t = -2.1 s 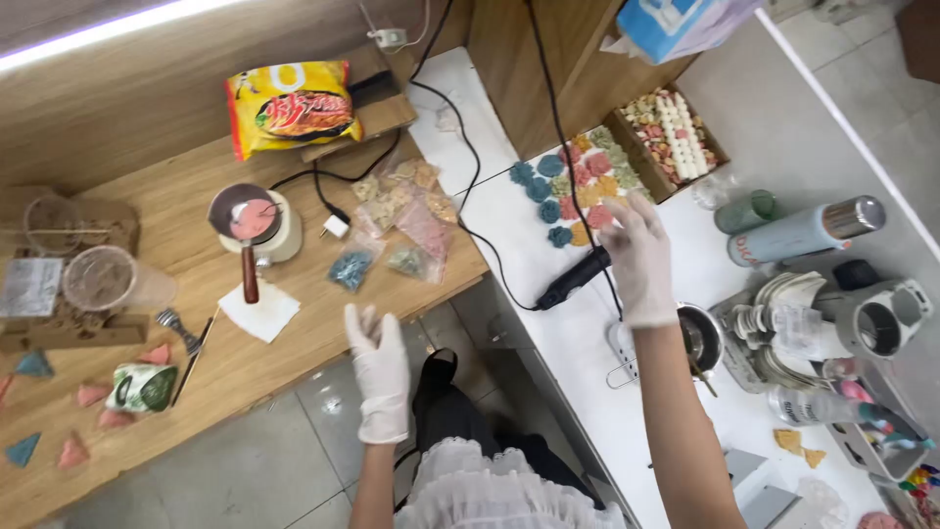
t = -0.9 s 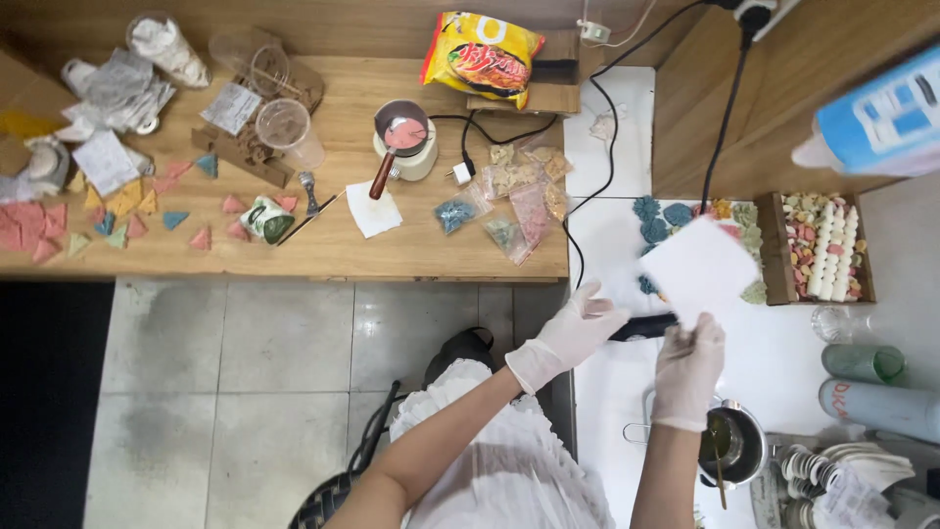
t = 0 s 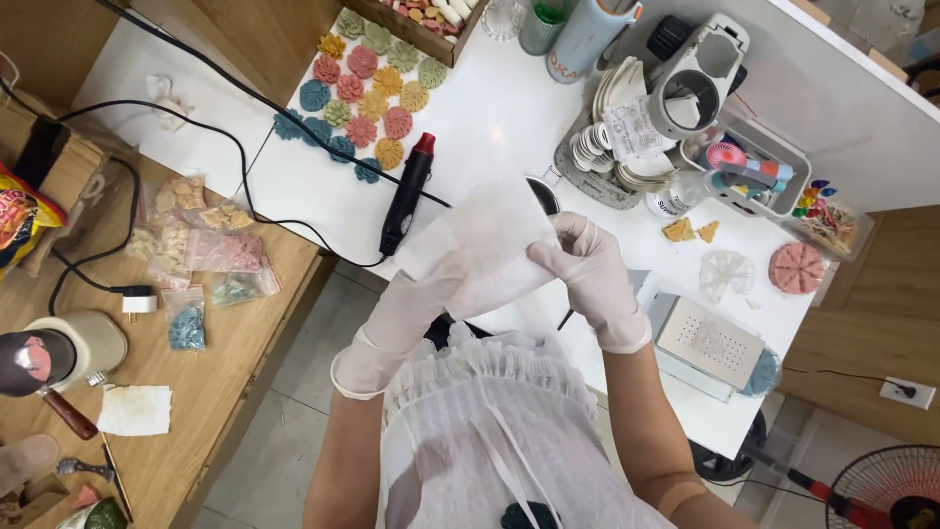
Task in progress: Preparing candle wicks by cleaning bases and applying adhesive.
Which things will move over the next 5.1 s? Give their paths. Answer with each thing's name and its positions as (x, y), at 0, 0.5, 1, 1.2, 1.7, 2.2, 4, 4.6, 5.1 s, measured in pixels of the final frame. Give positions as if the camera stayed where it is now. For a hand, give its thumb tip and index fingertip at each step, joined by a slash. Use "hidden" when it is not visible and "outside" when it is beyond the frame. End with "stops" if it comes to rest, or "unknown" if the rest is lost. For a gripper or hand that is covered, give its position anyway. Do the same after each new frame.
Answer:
white paper tissue: (482, 250) (490, 289) (585, 328) (807, 398) (877, 436) (896, 433) outside (782, 469) (773, 353)
black heat gun with red nozzle: (407, 195) (407, 195) (407, 195) (407, 195) (482, 213) (455, 201) (725, 460) (781, 402) (787, 377)
left hand: (459, 271)/(469, 248) (438, 298)/(456, 280) (420, 252)/(452, 255) (395, 217)/(439, 246) (375, 224)/(397, 237) (382, 224)/(389, 214) (549, 238)/(546, 193) (579, 220)/(572, 198) (590, 225)/(574, 200)
right hand: (529, 257)/(530, 226) (542, 276)/(538, 279) (603, 337)/(604, 323) (814, 424)/(821, 422) (855, 451)/(869, 453) (886, 450)/(896, 452) outside (747, 433)/(758, 424) (746, 339)/(759, 325)

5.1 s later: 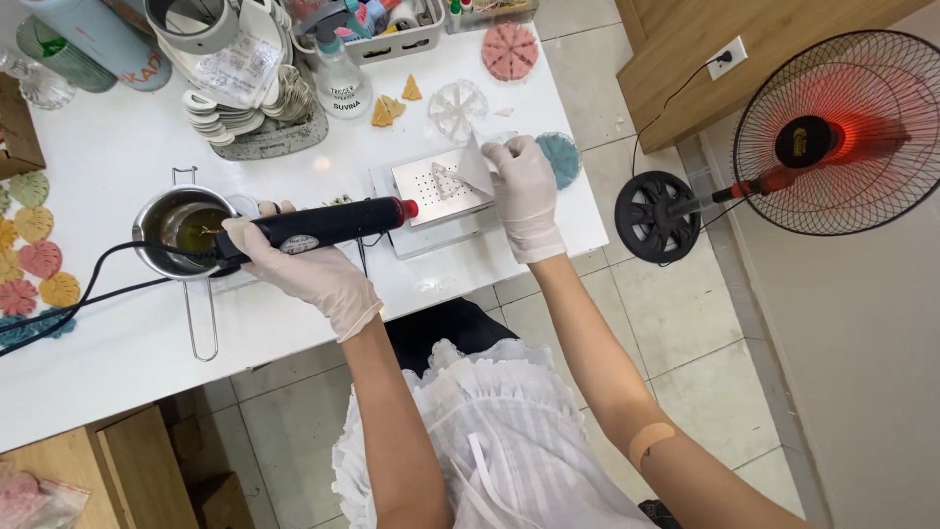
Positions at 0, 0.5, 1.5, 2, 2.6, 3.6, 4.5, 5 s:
white paper tissue: (474, 168) (473, 163) (467, 194) (465, 191) (470, 194) (480, 194) (470, 189) (470, 189)
black heat gun with red nozzle: (316, 229) (314, 230) (327, 212) (336, 224) (335, 217) (342, 221) (349, 225) (351, 227)
left hand: (244, 232)/(233, 221) (238, 229)/(229, 221) (257, 214)/(244, 205) (277, 222)/(262, 216) (260, 236)/(263, 224) (266, 239)/(272, 252) (276, 237)/(291, 256) (277, 240)/(288, 252)
right hand: (504, 164)/(495, 146) (476, 190)/(470, 162) (456, 190)/(462, 190) (454, 187)/(459, 187) (457, 183)/(463, 183) (464, 186)/(469, 185) (461, 184)/(463, 182) (460, 184)/(463, 179)

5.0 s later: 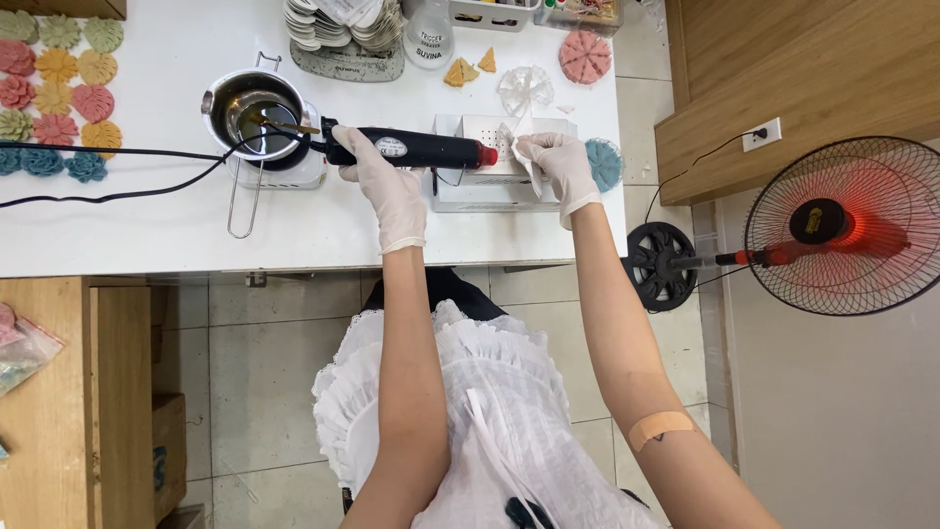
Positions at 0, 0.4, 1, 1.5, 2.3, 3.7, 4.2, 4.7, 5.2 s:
left hand: (344, 133)/(339, 156) (343, 132)/(338, 147) (345, 128)/(346, 164) (350, 126)/(347, 150) (349, 121)/(346, 127) (337, 129)/(345, 122) (335, 131)/(333, 130) (336, 137)/(335, 167) (335, 136)/(333, 166)

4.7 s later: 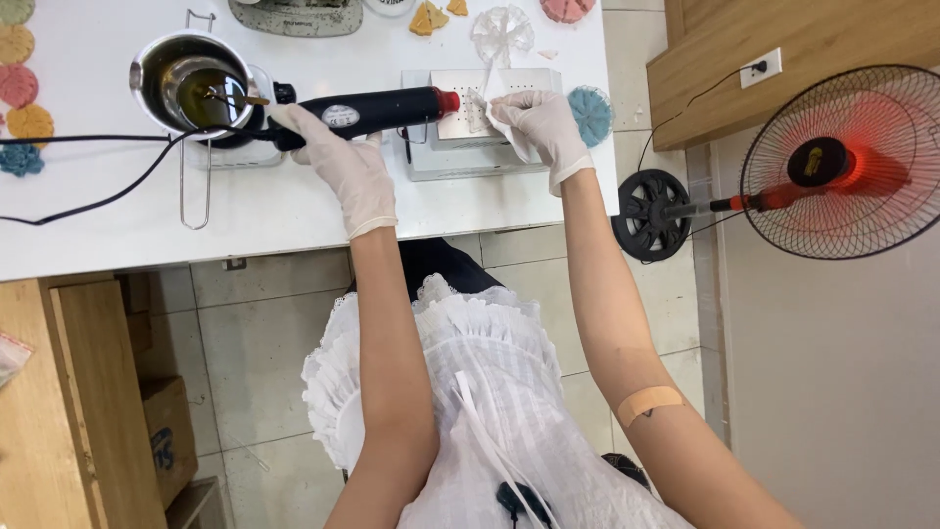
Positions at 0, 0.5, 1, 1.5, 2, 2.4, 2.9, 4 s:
white paper tissue: (502, 115) (493, 111) (490, 118) (490, 118) (489, 119) (486, 116) (484, 109) (475, 104)
black heat gun with red nozzle: (361, 113) (359, 110) (359, 113) (358, 108) (351, 99) (346, 107) (350, 111) (338, 103)
left hand: (290, 109)/(296, 141) (288, 107)/(293, 140) (290, 107)/(295, 136) (289, 105)/(293, 131) (281, 96)/(284, 133) (274, 93)/(275, 132) (283, 91)/(280, 125) (275, 91)/(274, 112)
right hand: (494, 110)/(495, 110) (488, 110)/(488, 108) (489, 113)/(483, 103) (487, 114)/(483, 105) (485, 114)/(481, 107) (485, 113)/(481, 106) (486, 110)/(481, 102) (480, 105)/(478, 98)

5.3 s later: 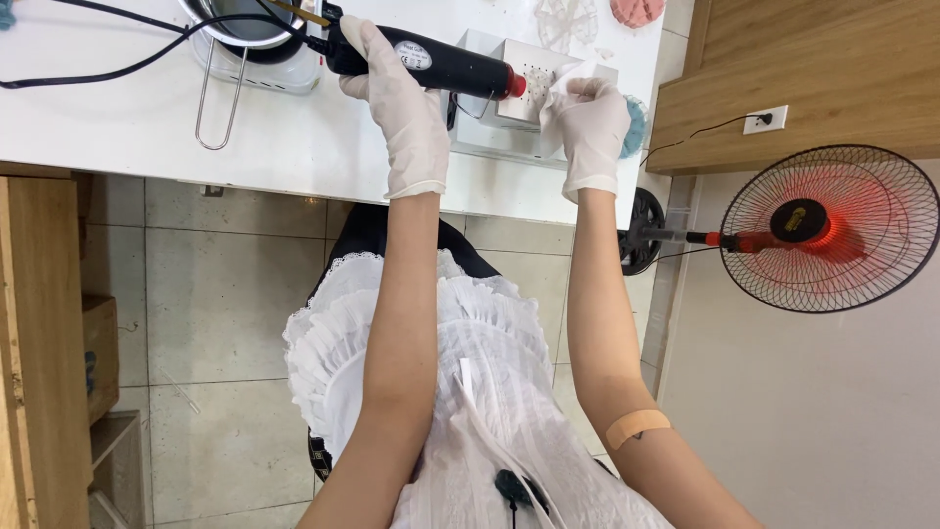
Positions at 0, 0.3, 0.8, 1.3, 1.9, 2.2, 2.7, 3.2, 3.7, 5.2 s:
white paper tissue: (558, 100) (562, 82) (563, 74) (563, 75) (564, 78) (575, 71) (582, 78) (585, 75) (585, 70) (580, 63)
black heat gun with red nozzle: (426, 63) (425, 66) (424, 64) (428, 62) (427, 69) (435, 73) (443, 79) (448, 77) (446, 77) (446, 85)
left hand: (365, 32)/(341, 68) (365, 33)/(347, 57) (360, 34)/(344, 63) (361, 34)/(344, 71) (359, 38)/(354, 70) (365, 40)/(364, 79) (371, 43)/(375, 55) (366, 39)/(384, 49) (365, 41)/(378, 56) (369, 53)/(383, 66)
right hand: (557, 93)/(574, 88) (561, 85)/(569, 82) (556, 82)/(565, 81) (554, 83)/(564, 83) (558, 84)/(565, 89) (568, 85)/(575, 89) (578, 96)/(581, 92) stops

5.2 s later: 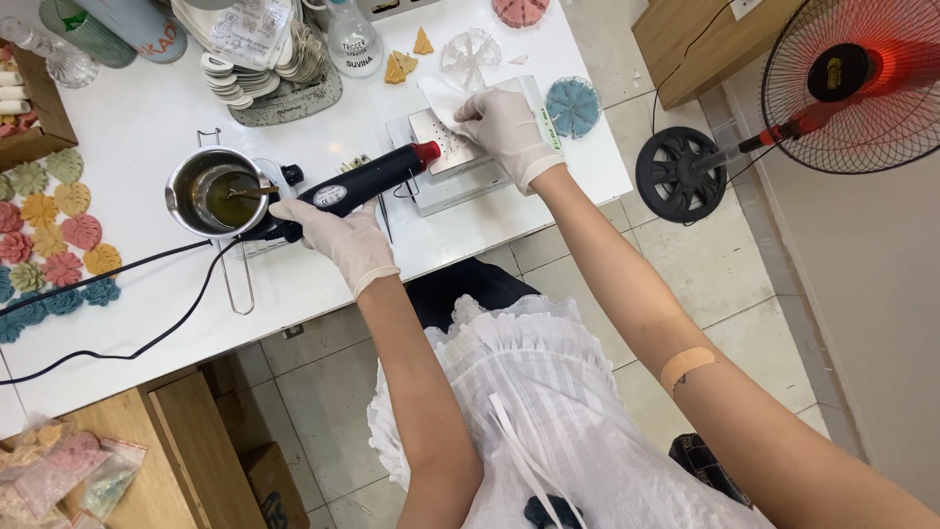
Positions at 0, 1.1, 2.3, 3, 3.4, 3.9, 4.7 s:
white paper tissue: (448, 103) (471, 108) (449, 127) stops
left hand: (269, 207)/(299, 200) (270, 208)/(298, 196) (273, 206)/(299, 225) stops
right hand: (460, 126)/(460, 117) (477, 128)/(479, 116) (446, 130)/(451, 120) stops

